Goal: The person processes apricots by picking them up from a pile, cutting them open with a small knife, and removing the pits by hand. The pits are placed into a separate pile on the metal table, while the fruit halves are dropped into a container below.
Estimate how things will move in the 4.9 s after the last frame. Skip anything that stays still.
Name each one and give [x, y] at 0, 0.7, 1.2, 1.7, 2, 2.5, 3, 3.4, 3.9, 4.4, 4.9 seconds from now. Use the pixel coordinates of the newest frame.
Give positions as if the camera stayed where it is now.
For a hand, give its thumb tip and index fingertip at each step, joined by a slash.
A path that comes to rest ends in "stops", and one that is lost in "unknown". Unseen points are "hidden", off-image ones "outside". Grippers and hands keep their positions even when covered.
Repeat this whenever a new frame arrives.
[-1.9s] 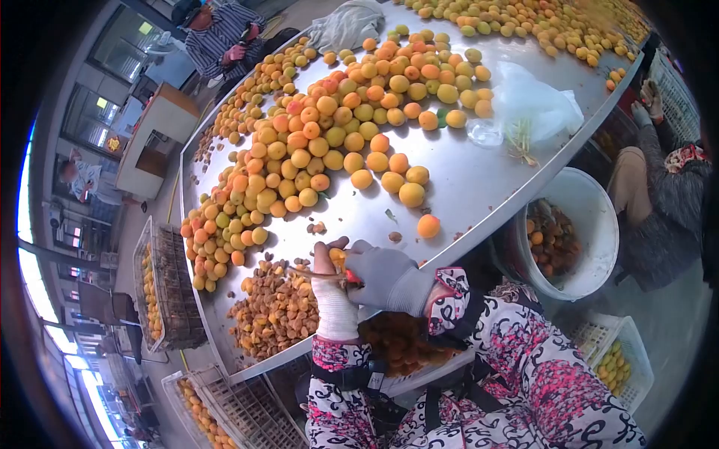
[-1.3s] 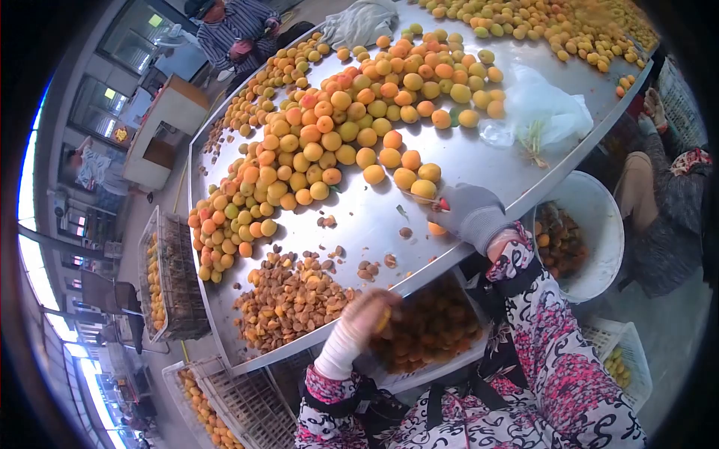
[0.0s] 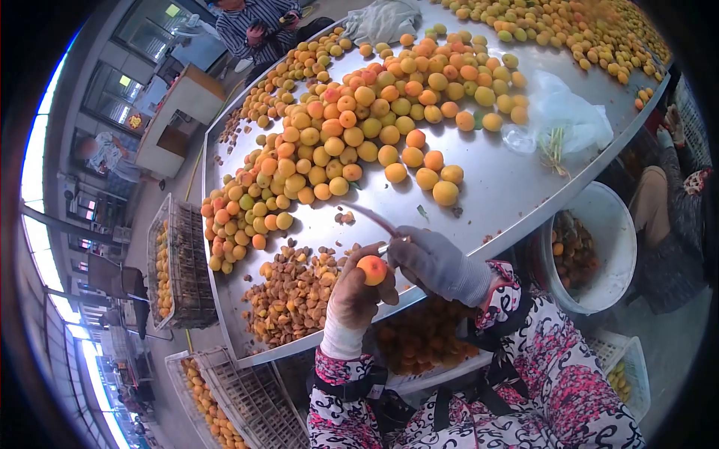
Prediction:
small curved knife with red handle: [388, 228] [379, 248] [390, 231] [370, 258] [369, 260] [376, 252] [383, 254] [384, 256] [384, 251] [381, 234] [379, 230]
red-orange apricot: [372, 269] [369, 274] [344, 276] [344, 254] [352, 248] [349, 240] [358, 239] [361, 249] [366, 251] [376, 260] [366, 254]
left hand: [352, 272]/[380, 251] [343, 266]/[378, 266] [360, 277]/[342, 253] [334, 258]/[345, 235] [338, 250]/[366, 236] [336, 244]/[361, 228] [353, 244]/[366, 226] [354, 243]/[360, 228] [366, 262]/[361, 231] [379, 272]/[363, 236] [365, 250]/[370, 245]
right hand: [390, 247]/[388, 255] [378, 260]/[385, 260] [384, 246]/[398, 241] [375, 275]/[379, 262] [371, 277]/[378, 262] [375, 268]/[383, 255] [379, 266]/[383, 254] [378, 269]/[388, 261] [378, 258]/[378, 272] [367, 271]/[389, 248] [368, 256]/[383, 241]

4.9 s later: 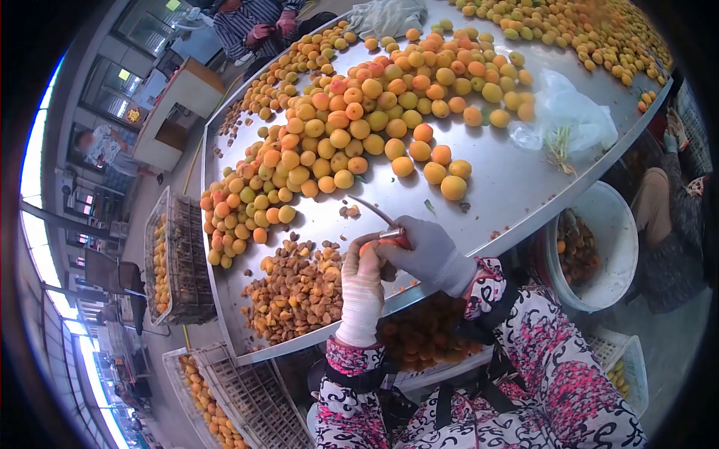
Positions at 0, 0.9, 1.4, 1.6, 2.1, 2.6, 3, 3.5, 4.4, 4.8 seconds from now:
small curved knife with red handle: [390, 223] [396, 221] [404, 218] [402, 225] [496, 157] [511, 144] [465, 174] [407, 216] [365, 252] [367, 255]
yellow apricot: [453, 187] [453, 187] [453, 187] [453, 187] [453, 187] [457, 186] [444, 212] [375, 264] [350, 279] [352, 276]
left hand: [374, 244]/[379, 238] [389, 248]/[382, 226] [387, 255]/[384, 236] [391, 256]/[389, 241] [430, 313]/[433, 276] [456, 205]/[447, 174] [451, 230]/[431, 194] [391, 281]/[377, 242] [345, 283]/[359, 261] [354, 275]/[362, 266]
right hand: [378, 250]/[393, 234] [384, 243]/[389, 236] [389, 236]/[395, 233] [385, 244]/[395, 240] [486, 152]/[475, 167] [501, 148]/[498, 163] [458, 185]/[459, 197] [404, 232]/[403, 238] [363, 266]/[366, 256] [366, 266]/[376, 259]

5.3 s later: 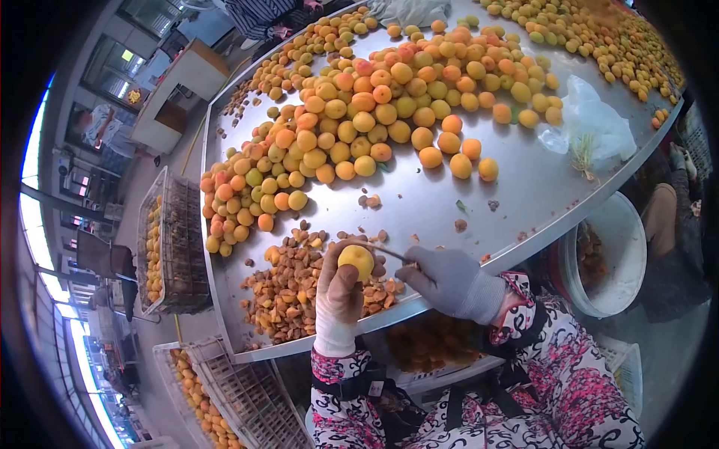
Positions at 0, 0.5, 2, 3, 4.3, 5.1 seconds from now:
small curved knife with red handle: [395, 256] [386, 268] [391, 254] [388, 269] [443, 220] [502, 168]
yellow apricot: [356, 263] [351, 254] [377, 245] [366, 254] [442, 260] [424, 275]
left hand: [347, 269]/[359, 241] [330, 258]/[358, 234] [363, 247]/[377, 238] [348, 246]/[365, 236] [419, 228]/[440, 224] [399, 253]/[441, 254]
right hand: [403, 272]/[411, 266] [389, 286]/[398, 278] [392, 272]/[397, 251] [387, 281]/[386, 274] [433, 219]/[442, 216] [478, 171]/[473, 209]

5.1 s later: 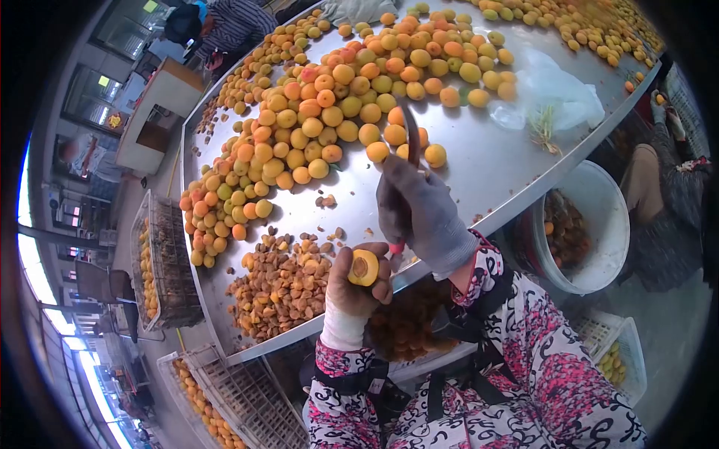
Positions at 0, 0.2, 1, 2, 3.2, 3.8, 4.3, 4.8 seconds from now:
small curved knife with red handle: [412, 157] [420, 151] [414, 149] [386, 185] [456, 134] [478, 128] [467, 131] [475, 125]
yellow apricot: [362, 267] [388, 270] [385, 282] [375, 230] [421, 336] hidden hidden hidden
handful of whole apricots: hidden hidden hidden hidden hidden hidden [353, 89] [334, 71]
left hand: [334, 249]/[379, 246] [365, 248]/[402, 252] [372, 245]/[400, 279] [361, 203]/[381, 206] [417, 300]/[424, 282] [363, 261]/[360, 246] [389, 172]/[366, 138] [347, 87]/[314, 72]
right hand: [385, 164]/[386, 201] [393, 149]/[395, 187] [400, 146]/[408, 187] [349, 201]/[358, 200] [438, 143]/[437, 158] [467, 138]/[466, 147] [460, 141]/[455, 152] [464, 129]/[459, 142]

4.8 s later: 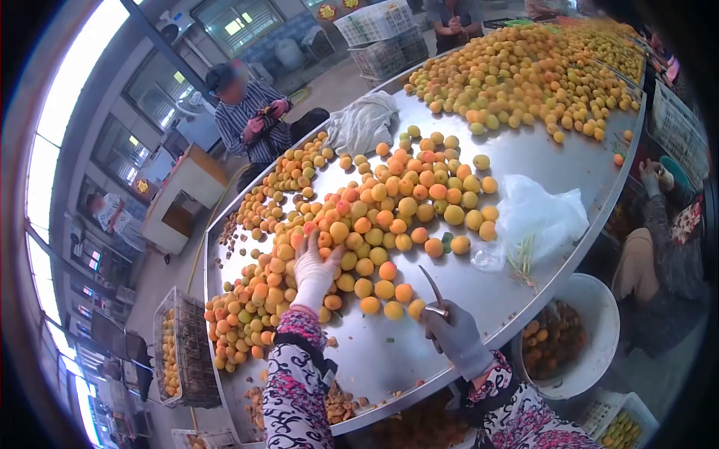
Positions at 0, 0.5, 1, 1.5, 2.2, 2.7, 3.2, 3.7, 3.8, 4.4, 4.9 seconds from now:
small curved knife with red handle: [438, 301] [428, 288] [433, 286] [431, 287] [435, 292] [434, 294] [424, 297] [417, 305] [414, 308] [407, 312] [388, 330]
handful of whole apricots: [328, 238] [369, 263] [397, 287] [386, 319] stops
small green leaf: hidden hidden hidden hidden [339, 276] [339, 276] hidden hidden hidden [357, 430] outside
left hand: [340, 251]/[313, 233] [387, 267]/[362, 246] [411, 304]/[397, 276] [359, 284]/[335, 272] [348, 314]/[335, 298] [351, 326]/[348, 315] [339, 283]/[338, 272] [341, 338]/[341, 333] [341, 341]/[341, 333] [348, 431]/[351, 422] outside
right hand: [425, 311]/[426, 314] [413, 296]/[414, 299] [418, 294]/[420, 296] [415, 296]/[418, 297] [418, 302]/[421, 300] [418, 306]/[421, 305] [408, 307]/[412, 304] [402, 317]/[406, 313] [399, 321]/[404, 318] [393, 323]/[397, 323] [374, 338]/[381, 338]

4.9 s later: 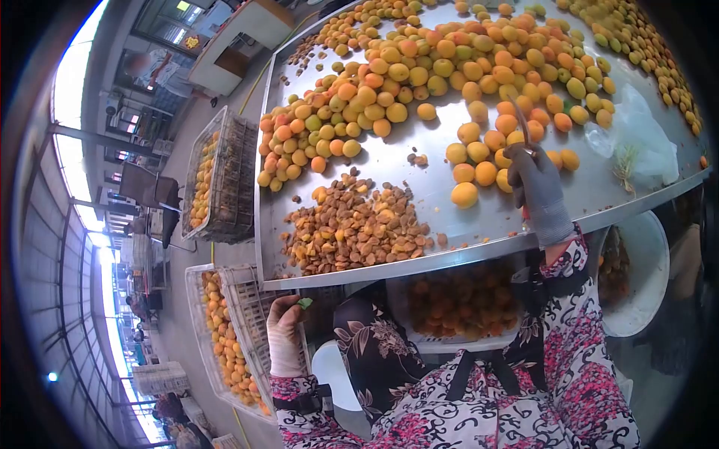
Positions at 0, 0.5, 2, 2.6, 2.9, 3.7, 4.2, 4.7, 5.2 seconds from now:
small curved knife with red handle: [528, 144] [521, 145] [456, 176] [443, 212] [444, 215] [438, 212] [443, 209] [438, 213] [430, 212]
large golden apricot: [464, 195] [464, 195] [439, 213] [395, 198] [400, 202] [410, 188] [414, 192] [411, 189] [418, 197]
left hand: [297, 309]/[296, 301] [347, 260]/[346, 243] [443, 226]/[443, 187] [402, 214]/[400, 174] [412, 220]/[405, 179] [405, 189]/[421, 171] [417, 199]/[415, 173] [396, 185]/[410, 180] [400, 183]/[418, 189]
right hand: [514, 145]/[512, 154] [510, 150]/[505, 157] [443, 183]/[448, 192] [439, 227]/[451, 224] [441, 229]/[453, 229] [432, 227]/[439, 223] [435, 221]/[440, 221] [432, 224]/[440, 219] [423, 226]/[428, 224]

